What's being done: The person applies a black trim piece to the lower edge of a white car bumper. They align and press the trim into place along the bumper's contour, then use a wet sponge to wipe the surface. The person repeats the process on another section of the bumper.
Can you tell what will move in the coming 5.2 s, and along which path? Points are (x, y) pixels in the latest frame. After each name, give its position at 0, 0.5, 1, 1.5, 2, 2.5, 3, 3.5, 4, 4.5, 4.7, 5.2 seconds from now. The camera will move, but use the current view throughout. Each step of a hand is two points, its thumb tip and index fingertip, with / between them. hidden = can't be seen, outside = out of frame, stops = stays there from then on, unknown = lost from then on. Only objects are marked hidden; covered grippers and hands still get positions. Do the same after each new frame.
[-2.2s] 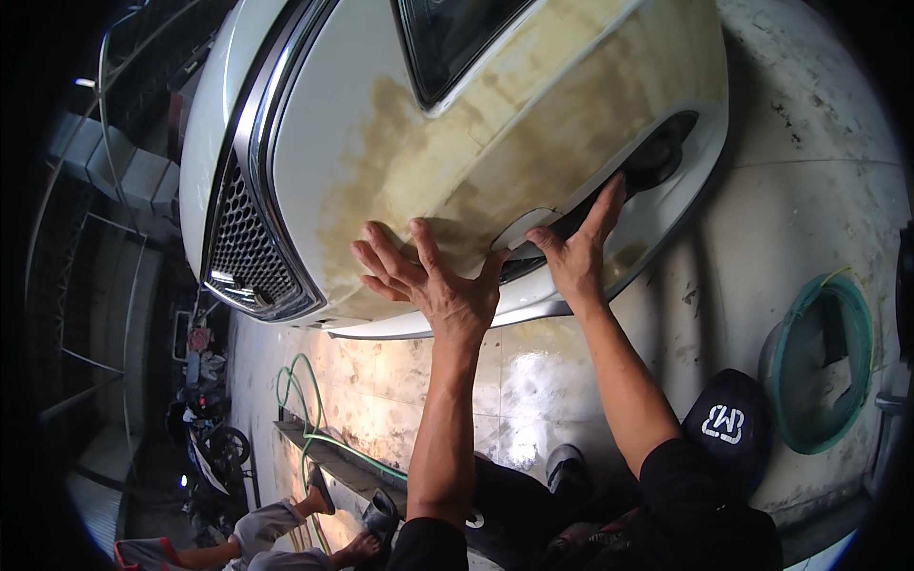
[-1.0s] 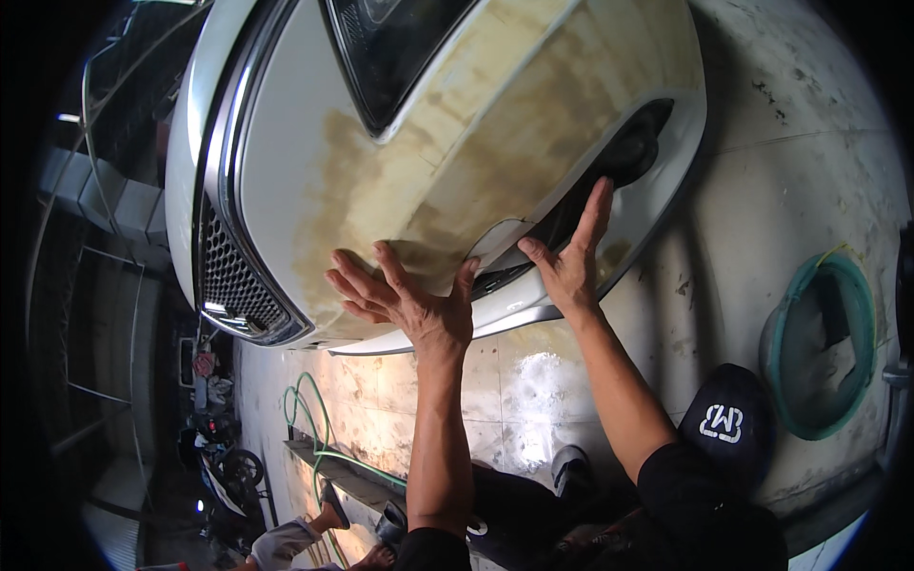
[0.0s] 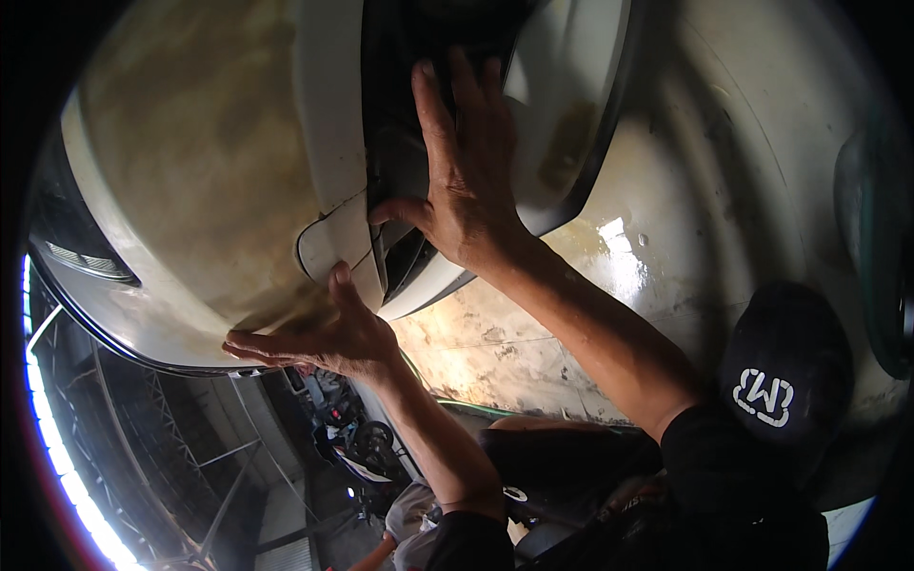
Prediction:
left hand: (348, 258)/(229, 336) (324, 313)/(258, 332) (339, 387)/(312, 382) (342, 383)/(322, 371) (365, 373)/(346, 360) (362, 363)/(346, 349) (369, 356)/(356, 338) (373, 353)/(362, 334) (368, 366)/(359, 350) (364, 368)/(353, 352) (360, 370)/(356, 351) (356, 373)/(356, 355)
right hand: (379, 217)/(417, 69) (404, 183)/(459, 65) (442, 212)/(407, 164) (475, 254)/(422, 218) (884, 180)/(881, 204) unknown

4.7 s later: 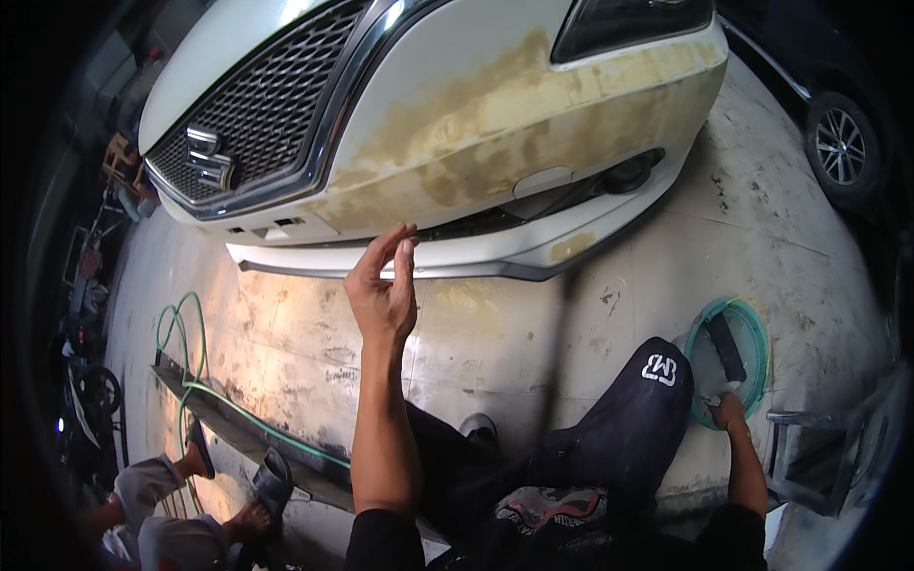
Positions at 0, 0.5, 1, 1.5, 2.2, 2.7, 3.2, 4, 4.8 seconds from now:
left hand: (405, 240)/(403, 226) (399, 238)/(403, 228) (408, 239)/(411, 227) (337, 253)/(332, 243) (361, 254)/(369, 250) (331, 269)/(331, 261) (316, 272)/(320, 265) (325, 260)/(323, 260) (302, 282)/(307, 282)
right hand: (708, 408)/(718, 397) (703, 403)/(707, 404) (713, 396)/(716, 388) (717, 406)/(729, 390) (705, 380)/(721, 360) (706, 366)/(719, 347) (723, 350)/(735, 332) (734, 352)/(744, 336) (731, 366)/(738, 354)

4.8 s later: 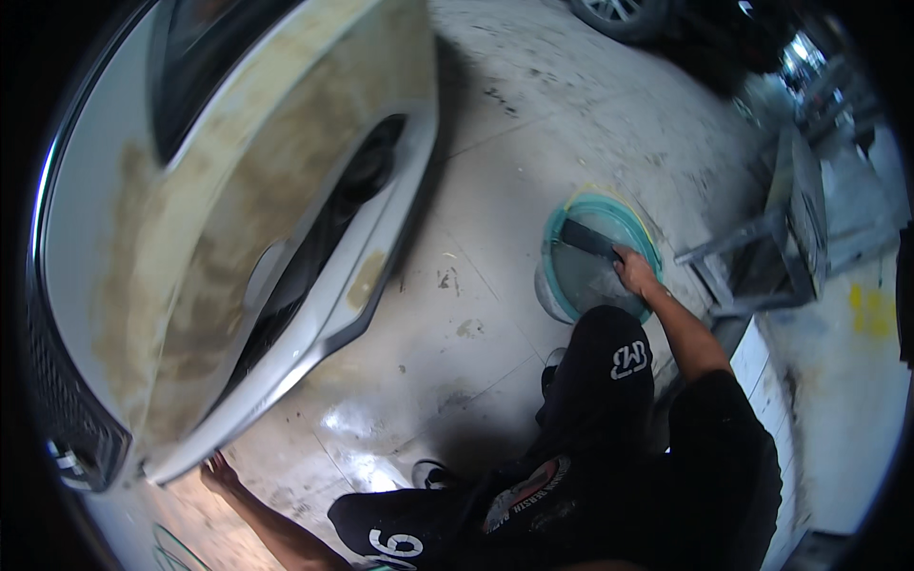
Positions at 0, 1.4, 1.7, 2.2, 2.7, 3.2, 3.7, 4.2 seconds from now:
dark sandpaper sheet: hidden hidden hidden (576, 224) (587, 231) (590, 231) (626, 230) (591, 258)
black rectangular sanding block: (590, 241) (582, 278) stops
left hand: (199, 458)/(203, 452) (204, 459)/(204, 452) (195, 460)/(196, 456) (201, 465)/(202, 459) (225, 470)/(223, 466) (235, 478)/(229, 475) stops
right hand: (617, 263)/(617, 246) (584, 258)/(586, 253) (588, 249)/(594, 241) (574, 238)/(577, 239) (605, 270)/(604, 261) (591, 233)/(594, 236) (647, 246)/(649, 243) (587, 277)/(601, 253)

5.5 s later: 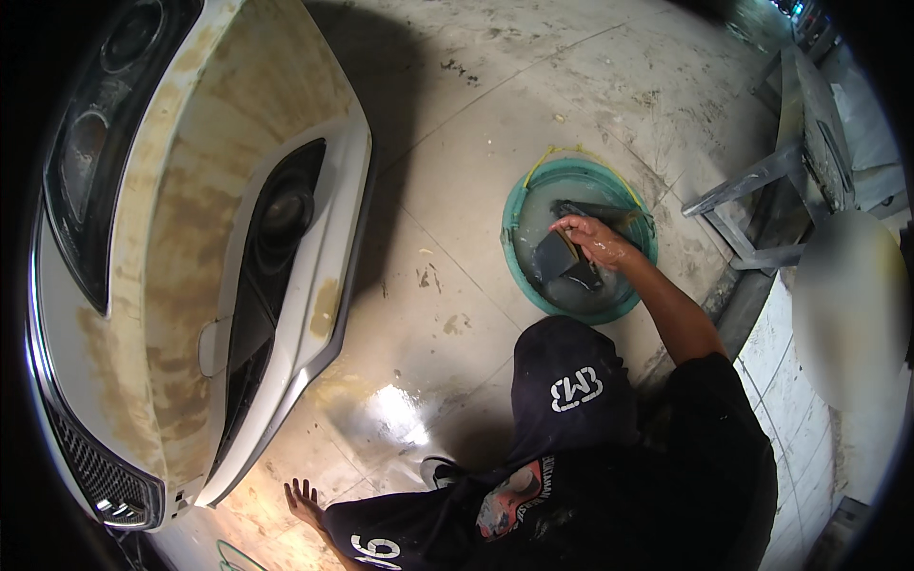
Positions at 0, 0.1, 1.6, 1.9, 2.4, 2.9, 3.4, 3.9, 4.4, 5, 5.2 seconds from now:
dark sandpaper sheet: (556, 256) (548, 255) (312, 467) (251, 465) (250, 446) (234, 463) (242, 460) (237, 465) (243, 454) (234, 468) (233, 462)
left hand: (288, 490)/(282, 485) (288, 489)/(282, 484) (321, 473)/(309, 469) (260, 469)/(247, 475) (255, 451)/(243, 454) (238, 462)/(237, 467) (244, 464)/(241, 471) (240, 467)/(233, 462) (243, 460)/(236, 462) (237, 467)/(235, 474) (238, 461)/(234, 473)
right hand: (562, 239)/(551, 232) (566, 240)/(552, 229) (332, 429)/(318, 419) (402, 399)/(384, 390) (405, 412)/(383, 401) (438, 382)/(409, 369) (456, 372)/(423, 356) (452, 389)/(413, 376) (464, 390)/(426, 376) (461, 398)/(426, 376) (464, 394)/(437, 365)

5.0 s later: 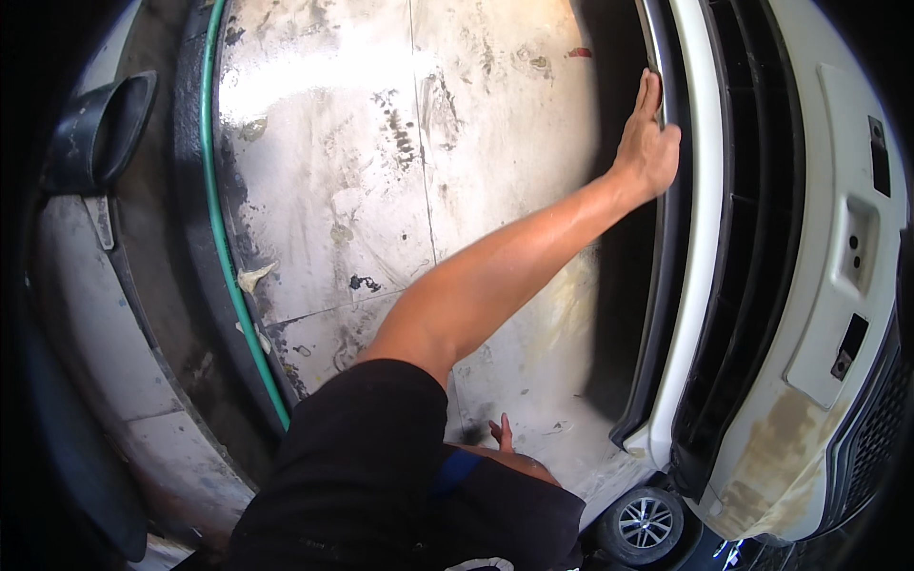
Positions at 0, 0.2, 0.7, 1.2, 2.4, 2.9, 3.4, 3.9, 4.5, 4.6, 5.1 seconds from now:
dark sandpaper sheet: (657, 103) (669, 127) (666, 128) (660, 115) (665, 128) (649, 150) (667, 198) (664, 115) (644, 68) (655, 128) (594, 354)
left hand: (670, 139)/(648, 80) (673, 160)/(655, 94) (678, 167)/(657, 106) (676, 152)/(658, 100) (676, 165)/(649, 103) (670, 170)/(665, 119) (680, 227)/(668, 166) (679, 151)/(672, 123) (667, 99)/(658, 78) (672, 156)/(656, 109) (570, 346)/(601, 325)

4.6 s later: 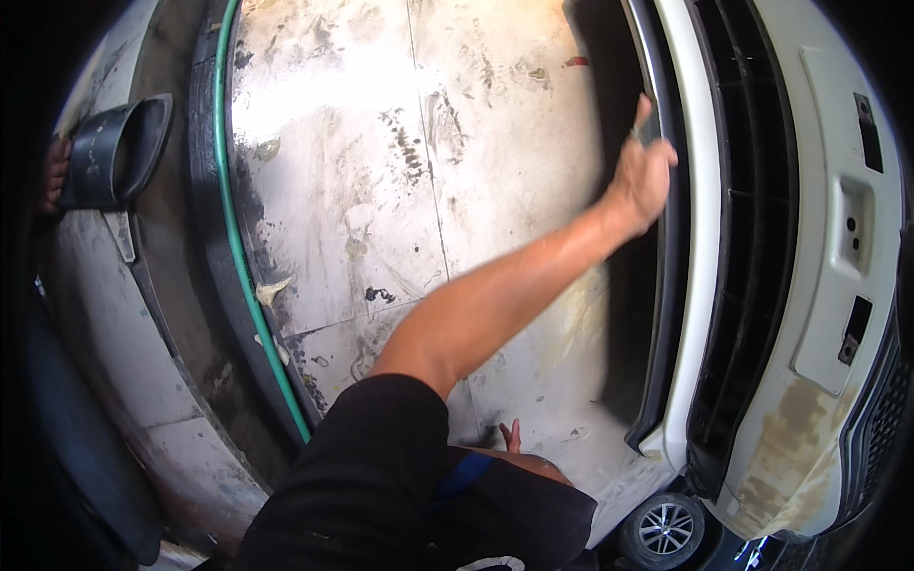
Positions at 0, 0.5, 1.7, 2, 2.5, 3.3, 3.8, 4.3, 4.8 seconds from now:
dark sandpaper sheet: (648, 130) (604, 356) (504, 416) (506, 423) (506, 439) (509, 447) (574, 564) hidden hidden
left hand: (666, 156)/(648, 111) (579, 349)/(609, 328) (666, 159)/(648, 128) (660, 56)/(664, 52) (663, 327)/(644, 286) (652, 358)/(652, 307) (652, 276)/(651, 271) (630, 154)/(620, 160) (626, 85)/(630, 98)
right hand: (486, 446)/(520, 415) (595, 367)/(600, 350) (518, 438)/(518, 432) (516, 444)/(517, 438) (510, 451)/(510, 442) (522, 470)/(523, 461) (579, 557)/(576, 561) (520, 526)/(522, 523) (550, 550)/(554, 554)

